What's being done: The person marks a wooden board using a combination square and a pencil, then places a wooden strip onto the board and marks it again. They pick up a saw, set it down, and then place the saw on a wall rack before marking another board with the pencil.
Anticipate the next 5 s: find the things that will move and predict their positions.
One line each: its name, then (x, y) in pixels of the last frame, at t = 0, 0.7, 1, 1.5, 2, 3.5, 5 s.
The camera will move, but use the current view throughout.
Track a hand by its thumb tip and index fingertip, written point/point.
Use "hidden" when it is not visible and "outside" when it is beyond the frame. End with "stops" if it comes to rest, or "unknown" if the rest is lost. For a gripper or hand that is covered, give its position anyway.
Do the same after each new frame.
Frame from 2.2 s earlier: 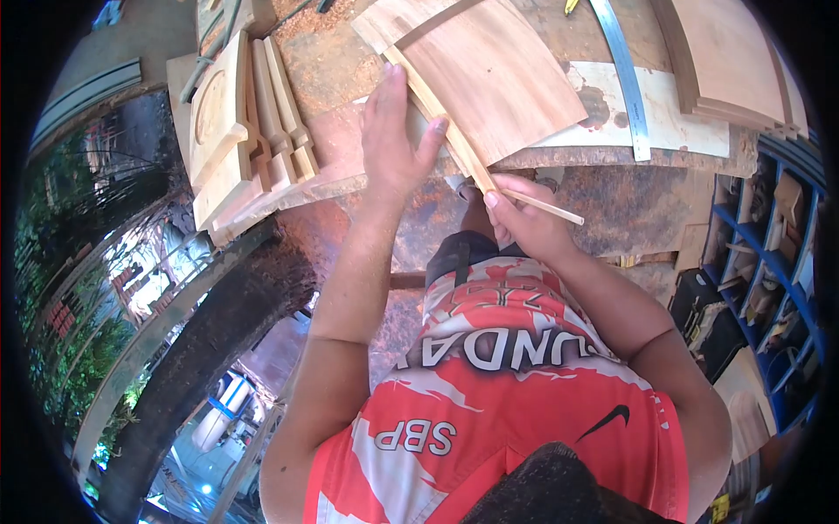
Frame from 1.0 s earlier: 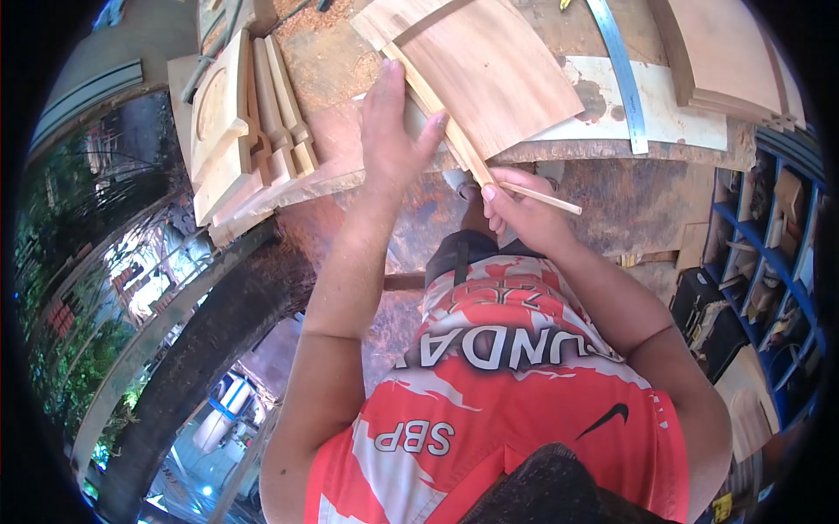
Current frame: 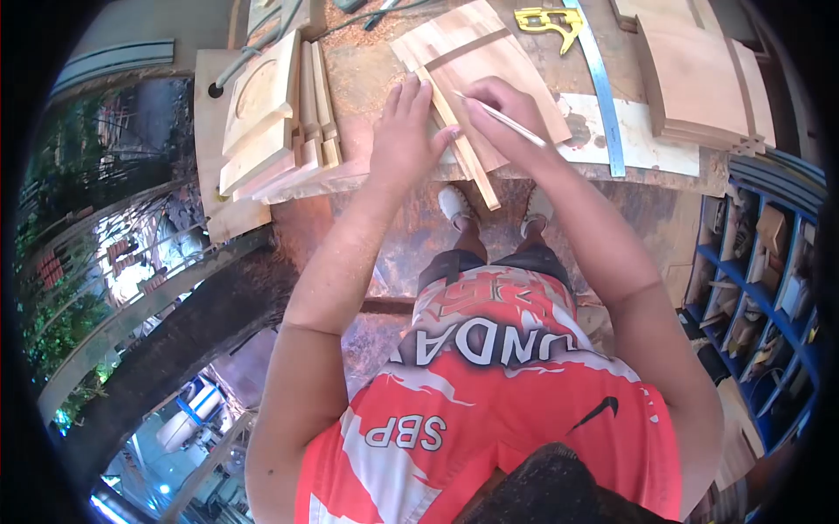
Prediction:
grooved wooden board: (481, 79) (481, 79) (481, 79) (481, 79) (452, 97) (478, 116) (461, 108)
narrow wooden strip: (459, 136) (459, 133) (459, 131) (462, 128) (613, 126) (562, 88) (604, 18)
pencil: (502, 119) (469, 87) (512, 153) (523, 213) (631, 229) (641, 191) (634, 147)
combination square with yellow head: (593, 59) (593, 59) (593, 59) (593, 59) (593, 59) (593, 59) (618, 98)
left hand: (453, 126)/(423, 79) (454, 126)/(425, 80) (454, 125)/(424, 79) (455, 124)/(423, 80) (407, 100)/(385, 71) (431, 117)/(409, 100) (447, 145)/(430, 122)
right hand: (477, 104)/(472, 96) (442, 79)/(441, 74) (482, 143)/(485, 145) (499, 204)/(508, 187) (614, 183)/(625, 185) (611, 153)/(617, 150) (614, 125)/(620, 110)

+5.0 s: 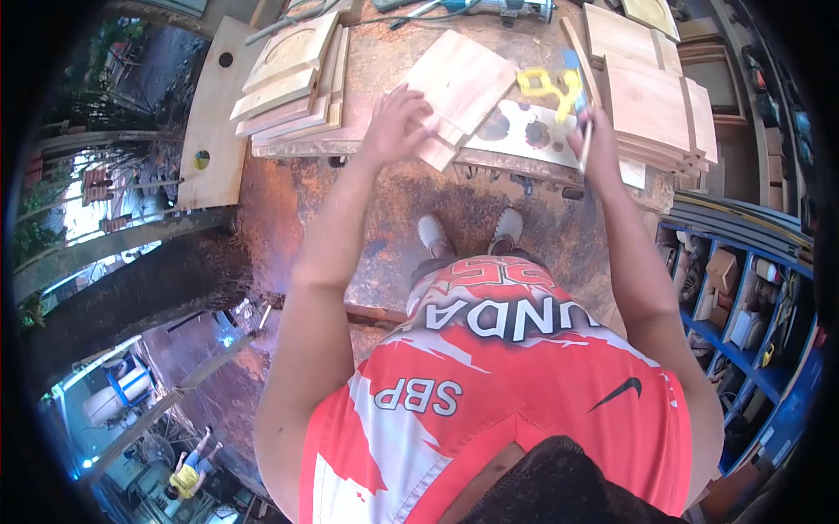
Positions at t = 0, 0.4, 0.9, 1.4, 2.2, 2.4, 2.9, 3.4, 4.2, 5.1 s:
grooved wooden board: (452, 94) (454, 97) (487, 105) stops
pencil: (585, 147) (536, 215) (510, 189) (398, 184) (456, 64) (456, 70) (446, 71) (443, 76) (450, 51) (436, 70)
combination square with yellow head: (572, 94) (508, 173) (496, 123) (367, 145) (401, 147) (403, 150) (406, 148) (406, 147) (407, 148) (414, 151)
left hand: (433, 125)/(424, 105) (440, 93)/(427, 90) (399, 66)/(416, 72) (354, 123)/(377, 119) (409, 122)/(401, 109) (411, 126)/(402, 114) (412, 120)/(405, 111) (412, 118)/(406, 111) (414, 121)/(407, 110) (421, 127)/(403, 111)
right hand: (570, 128)/(577, 117) (522, 210)/(527, 199) (487, 167)/(497, 159) (374, 175)/(380, 159) (420, 67)/(415, 70) (418, 77)/(421, 79) (415, 81)/(432, 83) (414, 88)/(428, 87) (416, 59)/(435, 72) (412, 81)/(434, 84)

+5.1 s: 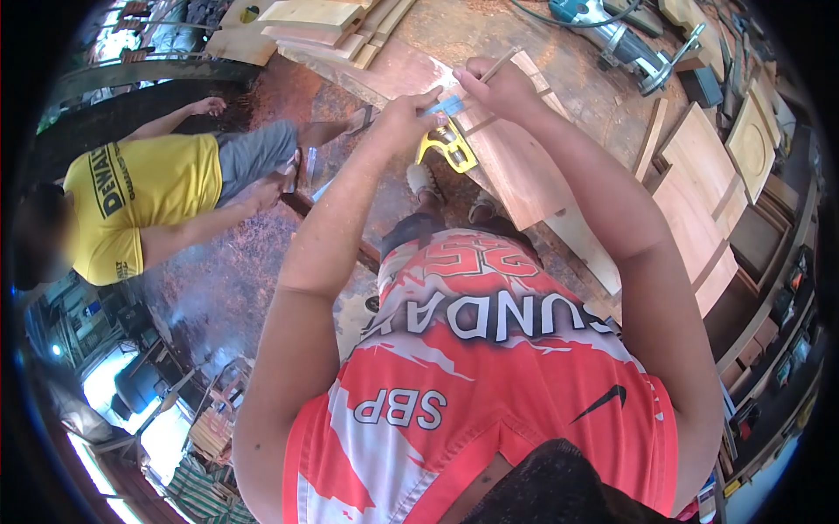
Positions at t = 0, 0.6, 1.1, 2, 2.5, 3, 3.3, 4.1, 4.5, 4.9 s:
grooved wooden board: (511, 141) (525, 152) (538, 165) stops
narrow wooden strip: (650, 139) (650, 139) (642, 160) (478, 39) (490, 51) (491, 56) (487, 57) stops
pencil: (490, 71) (537, 120) (633, 133) (566, 110) (556, 87) (528, 48) (528, 48) (522, 54) (522, 54) (565, 105)
combination square with yellow head: (425, 131) (425, 120) (433, 43) (422, 37) stops
left hand: (441, 116)/(436, 88) (452, 114)/(457, 86) (454, 22)/(454, 8) (490, 82)/(490, 71) (493, 86)/(491, 80) (498, 92)/(490, 86) stops
right hand: (457, 70)/(480, 83) (517, 95)/(519, 92) (655, 115)/(659, 113) (530, 79)/(525, 67) (525, 72)/(520, 70) (483, 57)/(497, 49) (480, 59)/(492, 54) (481, 56)/(492, 54) (482, 53)/(491, 55) (523, 77)/(524, 83)

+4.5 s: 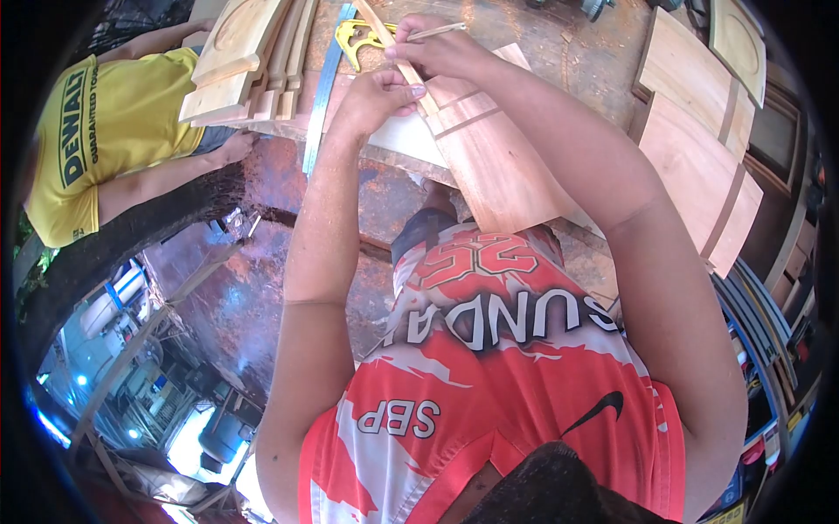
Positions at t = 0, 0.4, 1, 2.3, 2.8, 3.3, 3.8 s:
grooved wooden board: (498, 143) (498, 143) (498, 143) (498, 143) (511, 155) (473, 146) (452, 144)
narrow wooden strip: (396, 52) (396, 54) (401, 61) (380, 37) (614, 32) (611, 79) (611, 79)
pencil: (433, 31) (499, 70) (468, 65) (484, 75) (601, 76) (540, 268) (598, 130)
left hand: (423, 88)/(419, 87) (423, 87)/(419, 86) (421, 88)/(419, 86) (417, 80)/(412, 81) (496, 123)/(483, 48) (398, 162)/(376, 111) (424, 218)/(432, 210)
right hand: (390, 52)/(402, 48) (437, 61)/(445, 64) (422, 79)/(435, 77) (421, 57)/(435, 39) (600, 59)/(634, 49) (520, 222)/(539, 194) (556, 73)/(529, 63)

